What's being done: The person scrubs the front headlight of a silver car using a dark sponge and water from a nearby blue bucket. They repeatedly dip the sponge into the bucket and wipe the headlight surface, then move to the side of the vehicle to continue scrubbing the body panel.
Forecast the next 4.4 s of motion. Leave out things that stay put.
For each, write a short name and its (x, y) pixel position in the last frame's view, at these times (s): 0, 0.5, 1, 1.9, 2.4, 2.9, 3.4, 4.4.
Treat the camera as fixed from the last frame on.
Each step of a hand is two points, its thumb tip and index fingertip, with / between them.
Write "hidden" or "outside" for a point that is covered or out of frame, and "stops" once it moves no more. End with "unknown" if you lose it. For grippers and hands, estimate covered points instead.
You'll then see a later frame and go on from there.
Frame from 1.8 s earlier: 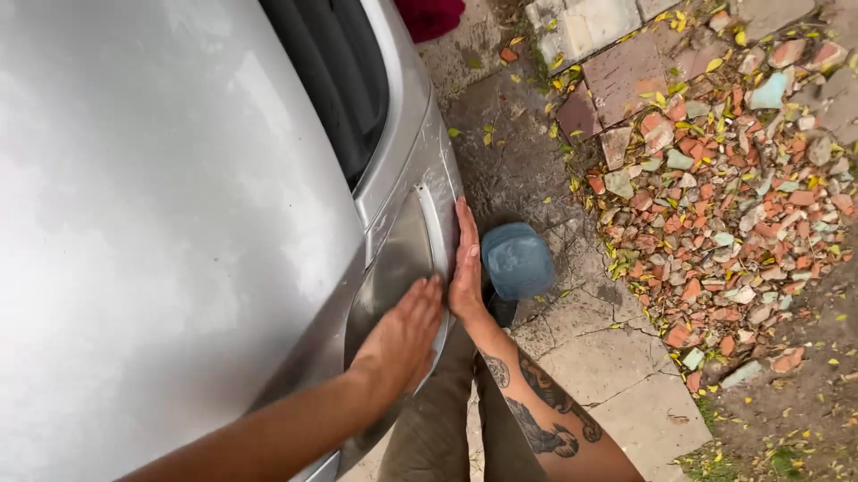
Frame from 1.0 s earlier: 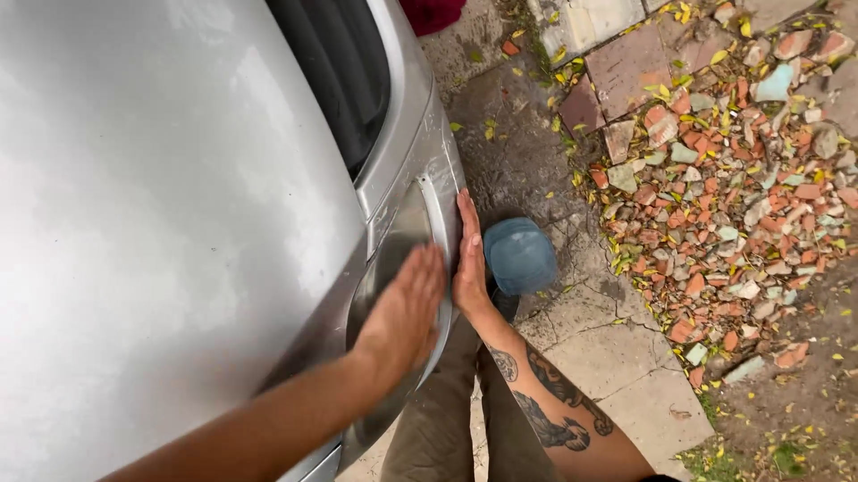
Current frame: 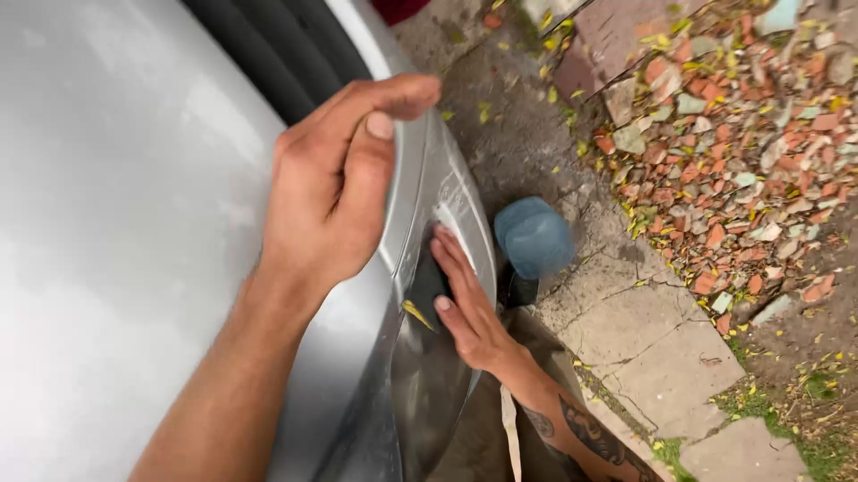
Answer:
dark scrubbing pad with yellow marking: (426, 288) (441, 319) (442, 311) (440, 312) (422, 291) (426, 277) (433, 299) (421, 311)
left hand: (382, 125)/(426, 91) (411, 141)/(445, 97) (412, 132)/(448, 100) (429, 128)/(463, 110) (434, 141)/(468, 115) (439, 146)/(472, 112) (468, 167)/(492, 140) (487, 201)/(461, 228)
right hand: (438, 298)/(429, 243) (449, 325)/(444, 273) (451, 323)/(445, 262) (444, 320)/(448, 260) (427, 298)/(432, 236) (434, 276)/(441, 224) (443, 311)/(449, 253) (428, 321)/(434, 258)

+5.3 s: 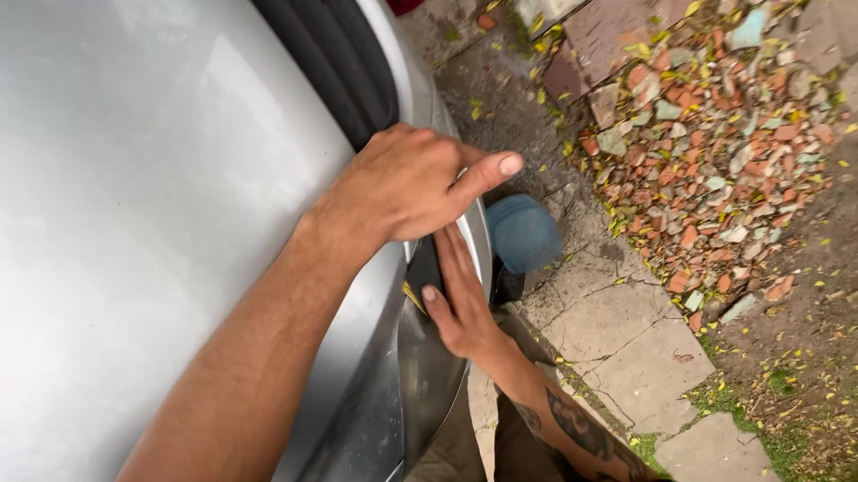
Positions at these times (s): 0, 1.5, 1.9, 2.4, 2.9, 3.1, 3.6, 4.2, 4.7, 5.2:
dark scrubbing pad with yellow marking: (422, 274) (417, 315) (410, 301) (431, 351) (425, 305) (432, 283) (450, 326) (427, 279) (421, 355) hidden
left hand: (508, 166)/(470, 191) (507, 166)/(491, 162) (508, 176)/(482, 174) (517, 170)/(475, 186) (512, 174)/(474, 186) (511, 173)/(489, 180) (510, 174)/(481, 179) (513, 169)/(482, 173) (517, 179)/(498, 175) (494, 340)/(483, 286)
right hand: (426, 287)/(434, 223) (417, 335)/(424, 265) (410, 309)/(416, 245) (431, 361)/(439, 300) (427, 323)/(433, 252) (433, 300)/(439, 236) (450, 342)/(459, 280) (429, 293)/(437, 227) (434, 372)/(426, 308) (424, 359)/(427, 358)

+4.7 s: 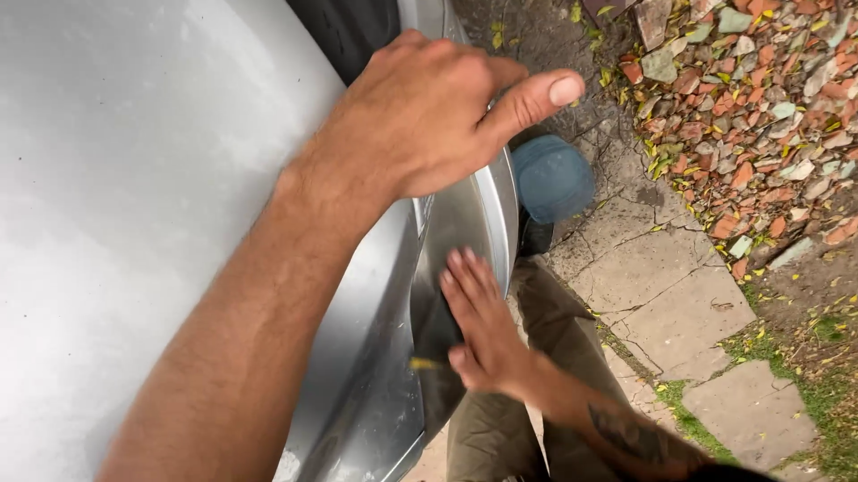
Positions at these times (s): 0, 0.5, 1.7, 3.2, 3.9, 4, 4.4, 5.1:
dark scrubbing pad with yellow marking: (438, 328) hidden (456, 228) (457, 194) (461, 263) (462, 272) (463, 306) (459, 248)
left hand: (564, 96)/(530, 100) (531, 329)/(514, 252) (521, 265)/(458, 222) (524, 234)/(484, 177) (523, 255)/(497, 193) (529, 278)/(503, 211) (524, 296)/(509, 234) (537, 255)/(502, 183)
right hand: (453, 347)/(442, 273) (443, 329)/(446, 328) (501, 172)/(494, 120) (510, 176)/(505, 127) (502, 175)/(494, 124) (498, 175)/(493, 126) (504, 170)/(493, 121) (536, 162)/(489, 120)

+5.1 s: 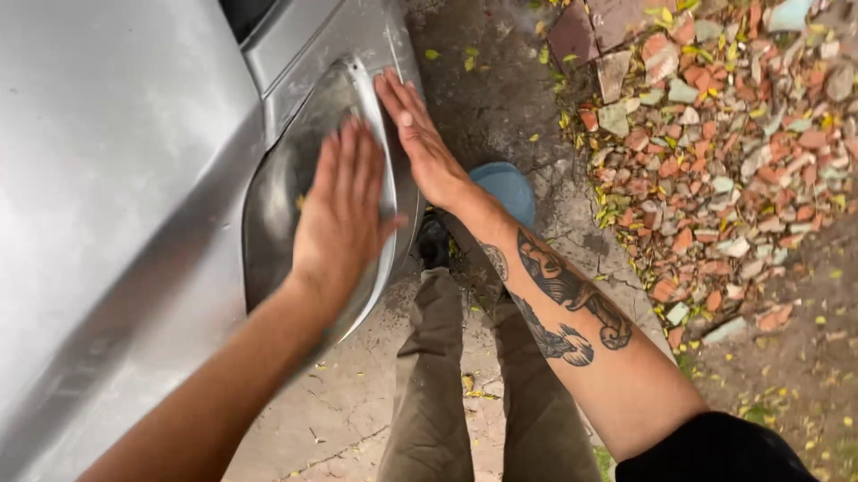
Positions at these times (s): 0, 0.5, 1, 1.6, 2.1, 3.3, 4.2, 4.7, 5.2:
dark scrubbing pad with yellow marking: (322, 194) hidden hidden hidden (330, 297) hidden hidden hidden hidden
left hand: (405, 224)/(375, 140) (359, 358)/(368, 288) (358, 364)/(374, 296) (387, 268)/(377, 183) (376, 357)/(395, 273) (381, 259)/(376, 184) (383, 261)/(379, 181) (386, 333)/(390, 258) (396, 221)/(375, 137)

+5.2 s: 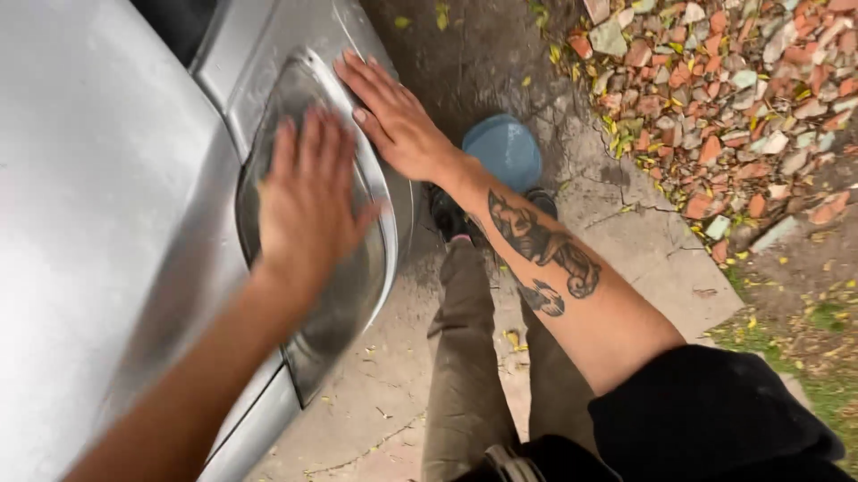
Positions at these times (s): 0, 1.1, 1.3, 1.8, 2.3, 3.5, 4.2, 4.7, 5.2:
dark scrubbing pad with yellow marking: hidden hidden (347, 336) (513, 194) (488, 142) (515, 173) (324, 262) (315, 150) (380, 268)
left hand: (384, 204)/(344, 127) (386, 238)/(362, 165) (366, 354)/(388, 307) (503, 184)/(508, 175) (509, 155)/(507, 143) (495, 153)/(506, 149) (381, 299)/(374, 235) (390, 183)/(353, 124) (408, 306)/(397, 251)
right hand: (357, 112)/(340, 67) (357, 101)/(341, 55) (361, 123)/(342, 81) (562, 144)/(551, 133) (575, 157)/(573, 145) (565, 139)/(561, 119) (363, 124)/(349, 79) (365, 127)/(342, 79) (383, 108)/(348, 71)

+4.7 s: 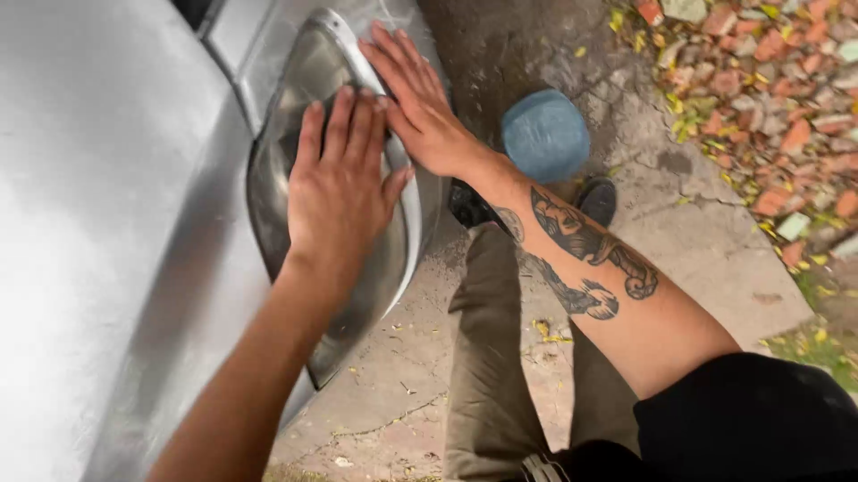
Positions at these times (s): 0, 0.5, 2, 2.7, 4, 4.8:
dark scrubbing pad with yellow marking: (328, 127) (393, 259) hidden hidden (368, 271) (354, 283)
left hand: (408, 167)/(371, 99) (420, 301)/(412, 241) (409, 202)/(387, 144) (421, 198)/(387, 137) (403, 323)/(393, 261) (361, 349)/(370, 298)
right hand: (388, 104)/(363, 48) (405, 82)/(370, 39) (389, 83)/(360, 37) (394, 82)/(366, 37) (427, 147)/(408, 86) (382, 359)/(366, 306)

